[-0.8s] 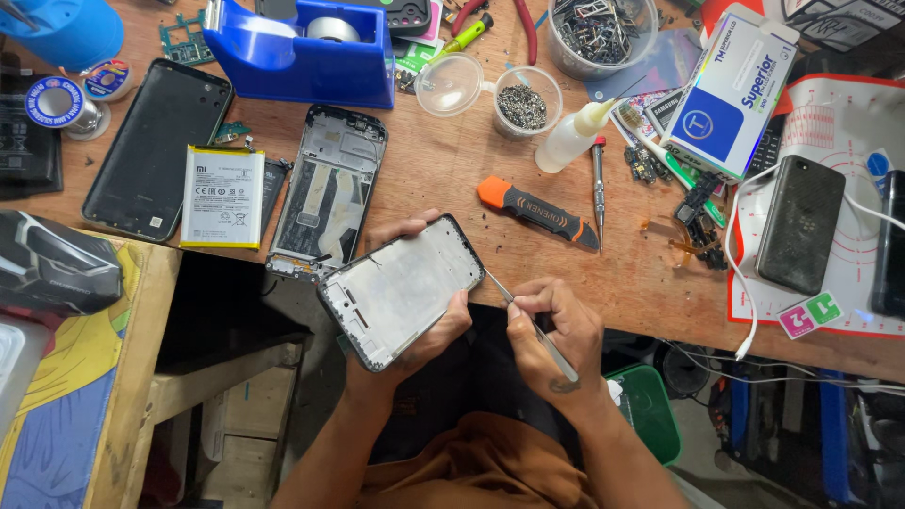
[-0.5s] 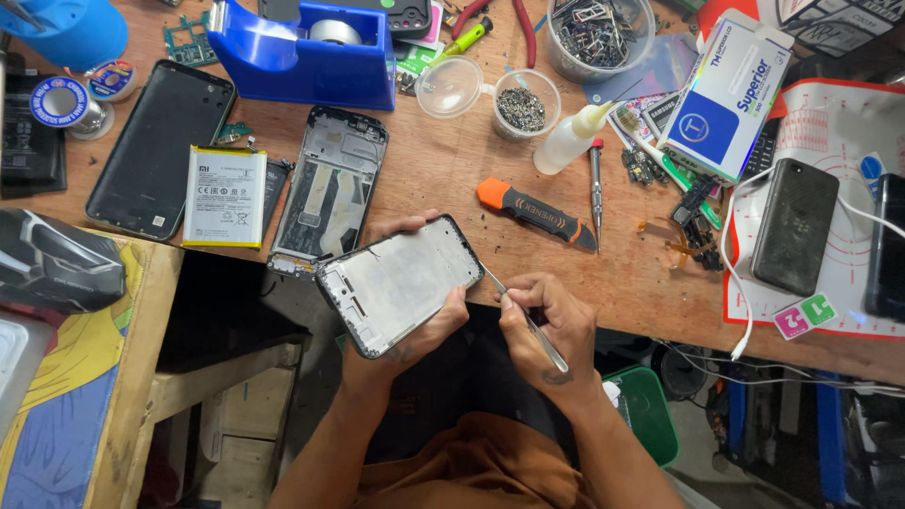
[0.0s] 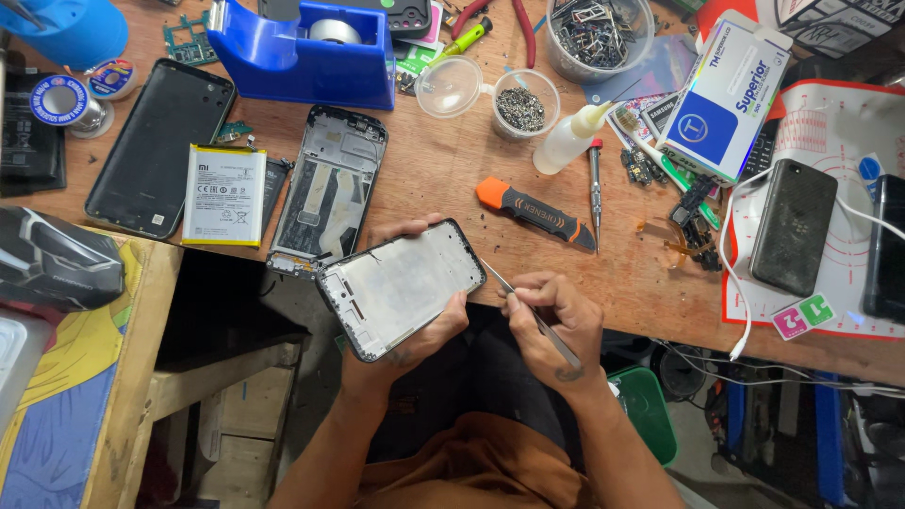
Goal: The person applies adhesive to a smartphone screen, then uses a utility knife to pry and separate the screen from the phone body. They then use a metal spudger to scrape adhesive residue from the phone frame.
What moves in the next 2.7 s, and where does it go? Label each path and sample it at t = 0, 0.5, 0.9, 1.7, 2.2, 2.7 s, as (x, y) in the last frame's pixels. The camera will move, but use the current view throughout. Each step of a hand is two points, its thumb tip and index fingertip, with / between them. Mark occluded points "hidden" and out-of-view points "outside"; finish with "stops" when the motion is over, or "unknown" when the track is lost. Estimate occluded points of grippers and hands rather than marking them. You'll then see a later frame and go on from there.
black phone frame with silver inner plate: (402, 290) (402, 292) (400, 289) (413, 321) (453, 337) (431, 330)
slim metal spudger tool: (533, 315) (531, 329) (526, 322) (528, 296) stops
left hand: (461, 301)/(425, 226) (463, 302)/(424, 227) (462, 299)/(425, 227) (471, 320)/(433, 239) (494, 333)/(470, 255) (484, 329)/(446, 255)
right hand: (512, 298)/(524, 304) (512, 309)/(524, 315) (507, 303)/(522, 307) (497, 281)/(495, 269) (505, 292)/(502, 275) (499, 288)/(506, 278)

